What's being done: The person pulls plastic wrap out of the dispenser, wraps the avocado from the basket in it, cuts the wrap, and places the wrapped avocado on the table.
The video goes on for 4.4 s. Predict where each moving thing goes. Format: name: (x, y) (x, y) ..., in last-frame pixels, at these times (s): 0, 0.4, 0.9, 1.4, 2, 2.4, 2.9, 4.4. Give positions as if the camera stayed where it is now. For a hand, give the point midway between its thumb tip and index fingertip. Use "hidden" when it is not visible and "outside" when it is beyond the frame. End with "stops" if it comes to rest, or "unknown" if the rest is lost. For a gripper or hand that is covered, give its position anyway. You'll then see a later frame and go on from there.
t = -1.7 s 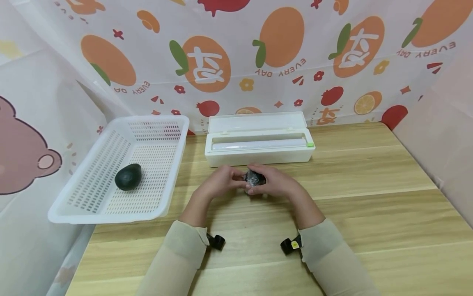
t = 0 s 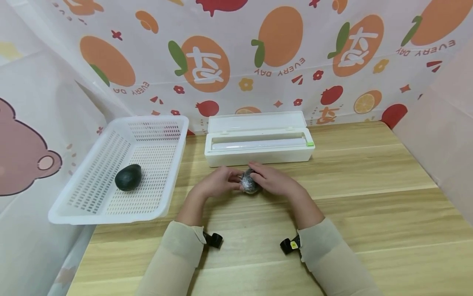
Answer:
dark green avocado: (251, 182) (253, 183) (252, 181) (253, 180) (250, 181) (252, 178) (254, 177) (325, 162)
left hand: (235, 182) (237, 185) (241, 181) (236, 186) (233, 191) (242, 183) (242, 175) (239, 156)
right hand: (236, 169) (235, 172) (233, 178) (242, 175) (240, 178) (240, 177) (241, 175) (312, 161)

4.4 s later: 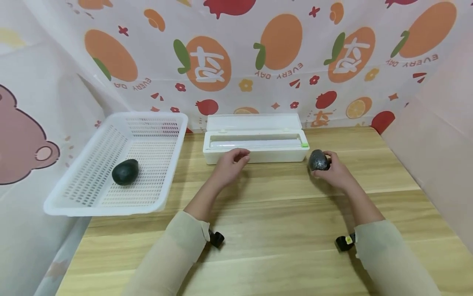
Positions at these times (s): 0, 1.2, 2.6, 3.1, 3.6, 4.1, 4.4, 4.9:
dark green avocado: (319, 162) (311, 140) (313, 144) stops
left hand: (237, 155) (207, 147) (211, 150) (201, 146) (202, 142) (203, 139) stops
right hand: (307, 161) (297, 139) (304, 132) (277, 144) (278, 142) (276, 137) (276, 134) (276, 138)

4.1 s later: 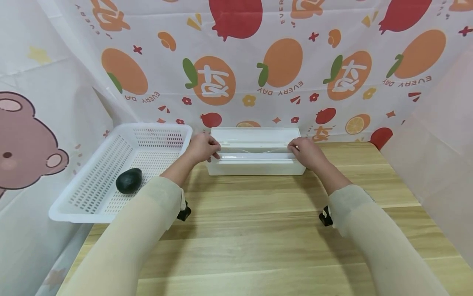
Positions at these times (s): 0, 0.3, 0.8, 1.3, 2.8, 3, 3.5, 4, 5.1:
clear plastic wrap sheet: (256, 152) (255, 152) (255, 151) (256, 150) (256, 145) (256, 144) (256, 140) (256, 137) (258, 128)
left hand: (207, 149) (206, 148) (208, 148) (204, 148) (201, 135) (200, 133) (199, 125) (199, 117) (196, 96)
right hand: (277, 149) (277, 147) (278, 150) (282, 148) (286, 136) (287, 134) (289, 127) (292, 120) (297, 98)

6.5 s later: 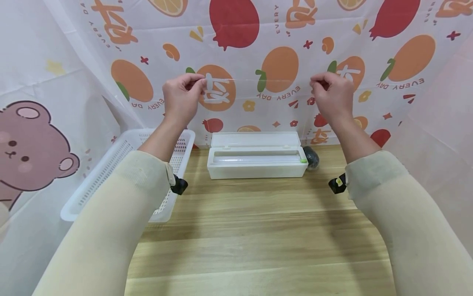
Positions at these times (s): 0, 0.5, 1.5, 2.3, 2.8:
clear plastic wrap sheet: (258, 119) (259, 115) (259, 106) (259, 99) (259, 103)
left hand: (193, 77) (190, 68) (184, 47) (178, 36) (175, 42)
right hand: (300, 76) (304, 65) (312, 46) (314, 30) (319, 41)

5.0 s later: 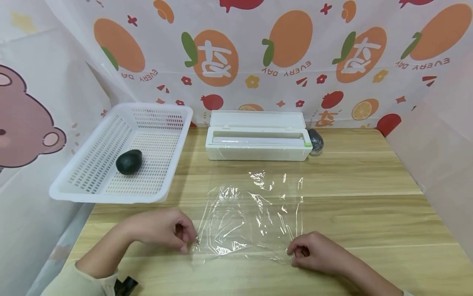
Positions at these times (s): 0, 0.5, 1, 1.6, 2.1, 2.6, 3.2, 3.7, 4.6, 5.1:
dark green avocado: (129, 162) (129, 162) (131, 161) (132, 159) (135, 142) (152, 146) (209, 175) (247, 211) (249, 221) (250, 226)
left hand: (175, 249) (121, 159) (116, 157) (118, 162) (121, 141) (142, 148) (198, 176) (235, 213) unknown
right hand: (279, 262) (280, 267) (280, 266) (280, 265) (279, 264) (280, 265) (280, 265) (280, 265) (278, 262) (260, 259)

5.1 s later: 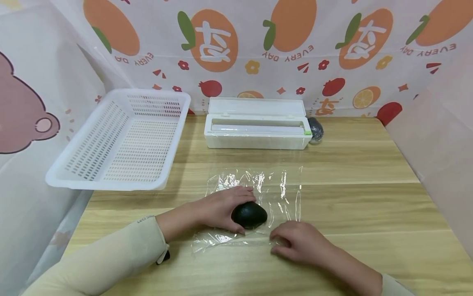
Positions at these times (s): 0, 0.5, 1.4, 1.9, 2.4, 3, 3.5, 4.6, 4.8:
dark green avocado: (249, 215) (249, 214) (249, 212) (250, 209) (249, 208) (250, 205) stops
clear plastic wrap sheet: (254, 193) (254, 190) (255, 183) (255, 181) (256, 179) (255, 178) (256, 175) stops
left hand: (238, 217) (237, 217) (243, 213) (244, 209) (240, 203) (240, 201) (238, 198) (222, 197) (223, 197)
right hand: (259, 246) (249, 243) (247, 223) (245, 213) (242, 206) (239, 213) (239, 205) (239, 202) (239, 201)

